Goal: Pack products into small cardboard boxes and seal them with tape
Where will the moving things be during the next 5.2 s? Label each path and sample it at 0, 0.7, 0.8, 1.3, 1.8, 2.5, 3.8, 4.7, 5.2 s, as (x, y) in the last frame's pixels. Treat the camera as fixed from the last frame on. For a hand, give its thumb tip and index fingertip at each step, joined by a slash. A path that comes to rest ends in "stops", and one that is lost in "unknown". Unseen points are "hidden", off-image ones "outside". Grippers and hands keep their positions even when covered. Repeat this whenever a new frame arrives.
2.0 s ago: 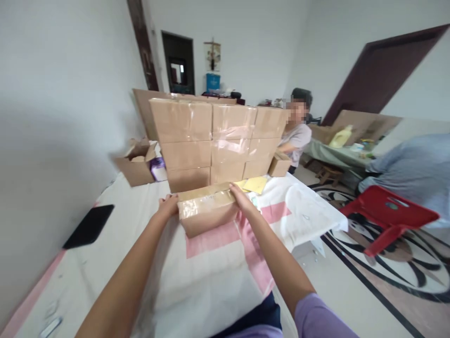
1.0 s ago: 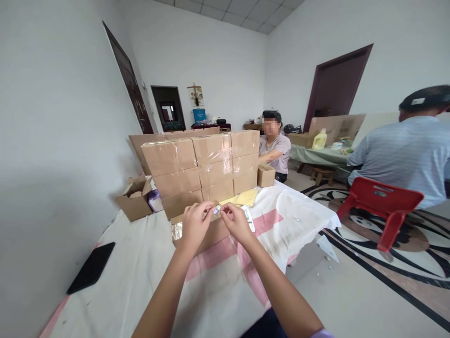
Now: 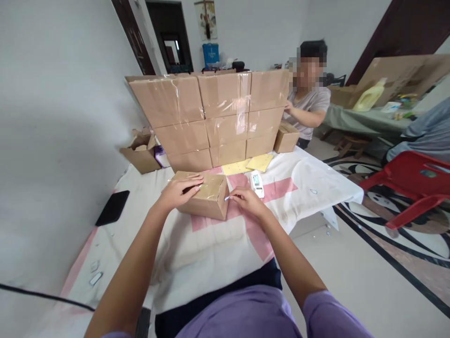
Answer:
taped brown cardboard box: (202, 194) (202, 196) (202, 196) (194, 193) (193, 194) (194, 193) (299, 154) (295, 145) (295, 145)
small white label sticker: (227, 199) (228, 197) (226, 200) (216, 211) (216, 212) (215, 211) hidden (299, 152) (299, 152)
left hand: (198, 188)/(205, 182) (202, 187)/(208, 184) (202, 190)/(208, 186) (216, 212)/(201, 198) (212, 215)/(199, 200) (212, 212)/(200, 202) (303, 166)/(301, 153) (132, 158)/(128, 160) (139, 165)/(140, 164)
right hand: (230, 196)/(229, 199) (227, 198)/(228, 196) (227, 199)/(228, 192) (215, 209)/(217, 198) (214, 211)/(217, 198) (214, 210)/(217, 203) (305, 180)/(313, 177) (151, 164)/(159, 152) (160, 167)/(164, 156)

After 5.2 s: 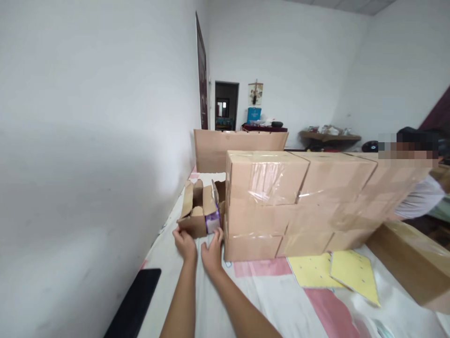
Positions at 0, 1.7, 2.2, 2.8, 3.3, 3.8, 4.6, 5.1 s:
worn cardboard box with torn flaps: (196, 210) hidden hidden outside outside outside outside outside
purple tissue pack: (212, 221) (165, 275) outside outside outside outside (309, 328) outside
right hand: (207, 242)/(214, 225) (174, 326)/(160, 308) outside outside/(367, 268) outside/(343, 279) outside/(325, 271) outside/(289, 317) (369, 336)/(335, 305)

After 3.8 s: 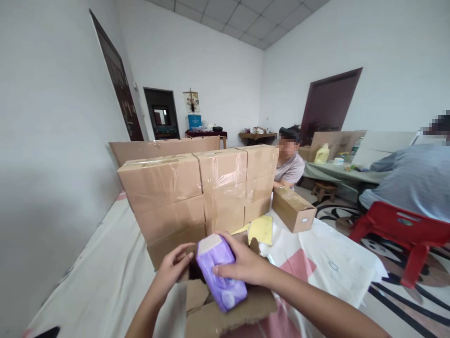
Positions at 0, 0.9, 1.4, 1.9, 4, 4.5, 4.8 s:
worn cardboard box with torn flaps: (229, 296) (228, 284) (225, 299) (227, 299) (210, 298) (218, 286) (216, 281)
purple tissue pack: (221, 271) (220, 282) (220, 287) (220, 287) hidden hidden hidden
left hand: (197, 253)/(198, 247) (197, 258)/(197, 251) (187, 263)/(185, 263) (190, 268)/(188, 274) (191, 277)/(197, 262) (188, 276)/(192, 261) (223, 292)/(223, 270)
right hand: (215, 278)/(214, 233) (219, 294)/(209, 282) (215, 259)/(208, 252) (253, 254)/(249, 244) (251, 265)/(245, 261) (247, 262)/(248, 249) (251, 256)/(247, 250)

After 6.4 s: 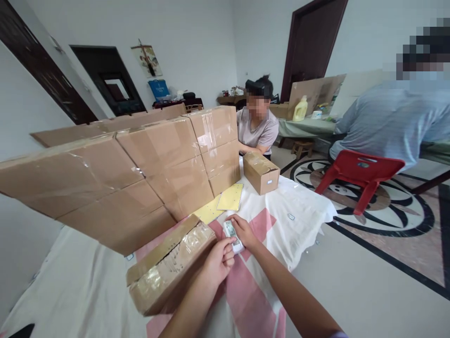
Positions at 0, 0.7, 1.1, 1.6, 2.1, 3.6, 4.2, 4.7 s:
left hand: (234, 240)/(231, 241) (235, 239)/(233, 240) (237, 236)/(235, 240) (242, 241)/(238, 250) (244, 246)/(240, 261) (240, 246)/(240, 253) (240, 251)/(240, 254) (240, 254)/(237, 262)

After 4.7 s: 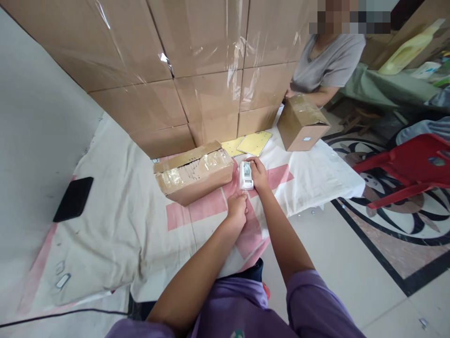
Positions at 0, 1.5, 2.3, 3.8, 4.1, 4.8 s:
worn cardboard box with torn flaps: (194, 174) (194, 174) (193, 170) (185, 171) (190, 173) (196, 171)
small white label sticker: hidden hidden (204, 157) (195, 162) (196, 162) hidden
left hand: (250, 191)/(246, 197) (223, 193)/(231, 190) (190, 183)/(193, 170) (192, 186)/(194, 173) (199, 190)/(204, 175) (207, 192)/(209, 174)
right hand: (252, 162)/(248, 163) (226, 188)/(218, 190) (213, 153)/(201, 131) (197, 160)/(183, 155) (197, 159)/(184, 154) (206, 158)/(210, 140)

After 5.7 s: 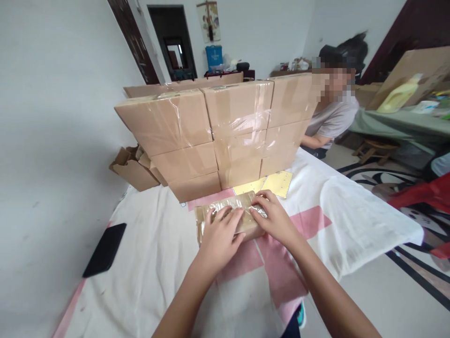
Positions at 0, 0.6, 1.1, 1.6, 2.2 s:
left hand: (240, 229)/(245, 211) (239, 229)/(245, 214) (239, 212)/(240, 216) (241, 210)/(238, 214) (243, 212)/(240, 215)

